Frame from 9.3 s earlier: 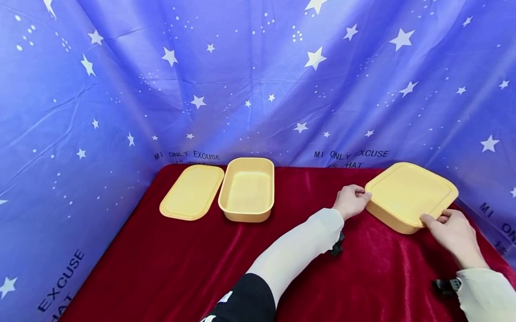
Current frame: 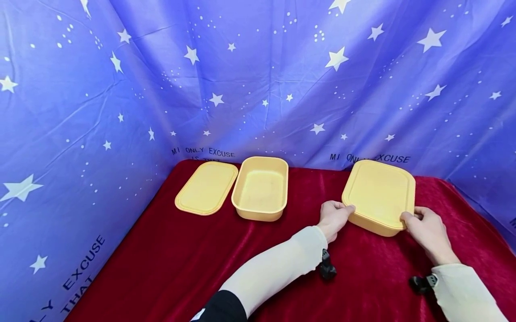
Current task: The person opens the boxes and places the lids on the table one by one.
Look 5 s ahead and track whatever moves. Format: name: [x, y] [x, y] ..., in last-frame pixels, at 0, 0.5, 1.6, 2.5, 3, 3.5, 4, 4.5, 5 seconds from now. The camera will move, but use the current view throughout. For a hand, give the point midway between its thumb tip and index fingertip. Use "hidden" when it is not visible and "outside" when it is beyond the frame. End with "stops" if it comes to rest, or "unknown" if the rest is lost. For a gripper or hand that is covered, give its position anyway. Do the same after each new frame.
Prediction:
yellow lidded plastic box: [379, 196] [375, 196] [368, 196] [364, 195] [362, 196] [358, 195] [357, 194] [354, 194] [350, 194]
left hand: [359, 210] [356, 210] [352, 212] [349, 212] [347, 212] [344, 212] [342, 212] [340, 212] [337, 212]
right hand: [414, 213] [411, 212] [405, 210] [400, 209] [397, 208] [394, 208] [392, 207] [390, 207] [385, 206]

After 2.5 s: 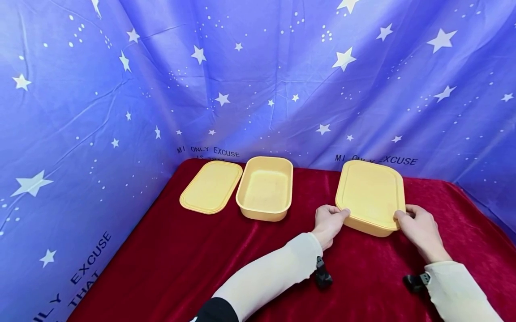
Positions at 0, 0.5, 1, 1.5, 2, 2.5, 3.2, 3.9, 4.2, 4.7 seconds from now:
yellow lidded plastic box: [370, 197] [367, 197] [364, 197] [363, 196] [360, 196] [356, 195] [352, 194] [348, 194] stops
left hand: [354, 214] [352, 214] [349, 214] [348, 214] [345, 214] [342, 213] [338, 213] [334, 213] stops
right hand: [407, 211] [404, 210] [401, 210] [398, 210] [396, 209] [391, 208] [387, 207] [383, 205] stops

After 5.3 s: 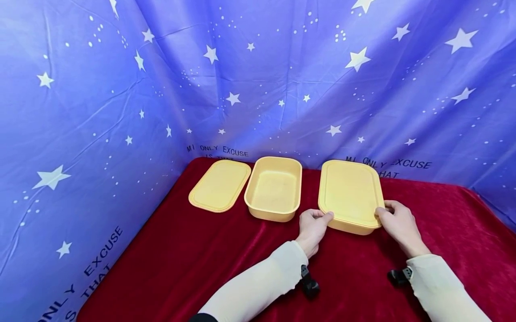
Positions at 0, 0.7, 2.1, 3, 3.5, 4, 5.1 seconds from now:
left hand: [337, 216] [335, 217] [335, 219] [332, 219] [332, 219] [331, 220] [322, 208]

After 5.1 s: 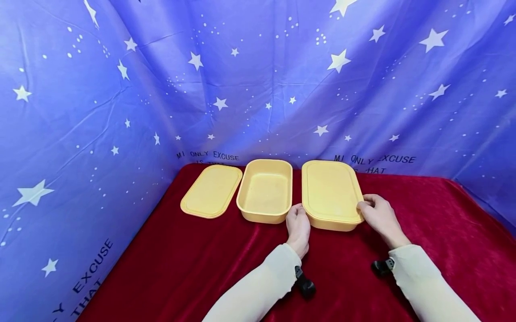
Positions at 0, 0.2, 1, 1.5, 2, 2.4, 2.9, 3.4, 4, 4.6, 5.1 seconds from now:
right hand: [370, 201] [369, 202] [369, 204] [369, 204] [369, 203] [369, 203] [369, 203] [369, 203] [370, 202] [367, 198] [347, 204]

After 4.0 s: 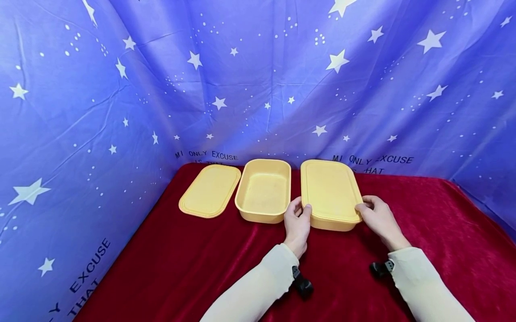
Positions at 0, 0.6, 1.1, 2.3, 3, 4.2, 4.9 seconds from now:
right hand: [368, 202] [365, 198] [345, 204] [334, 217] [336, 219] stops

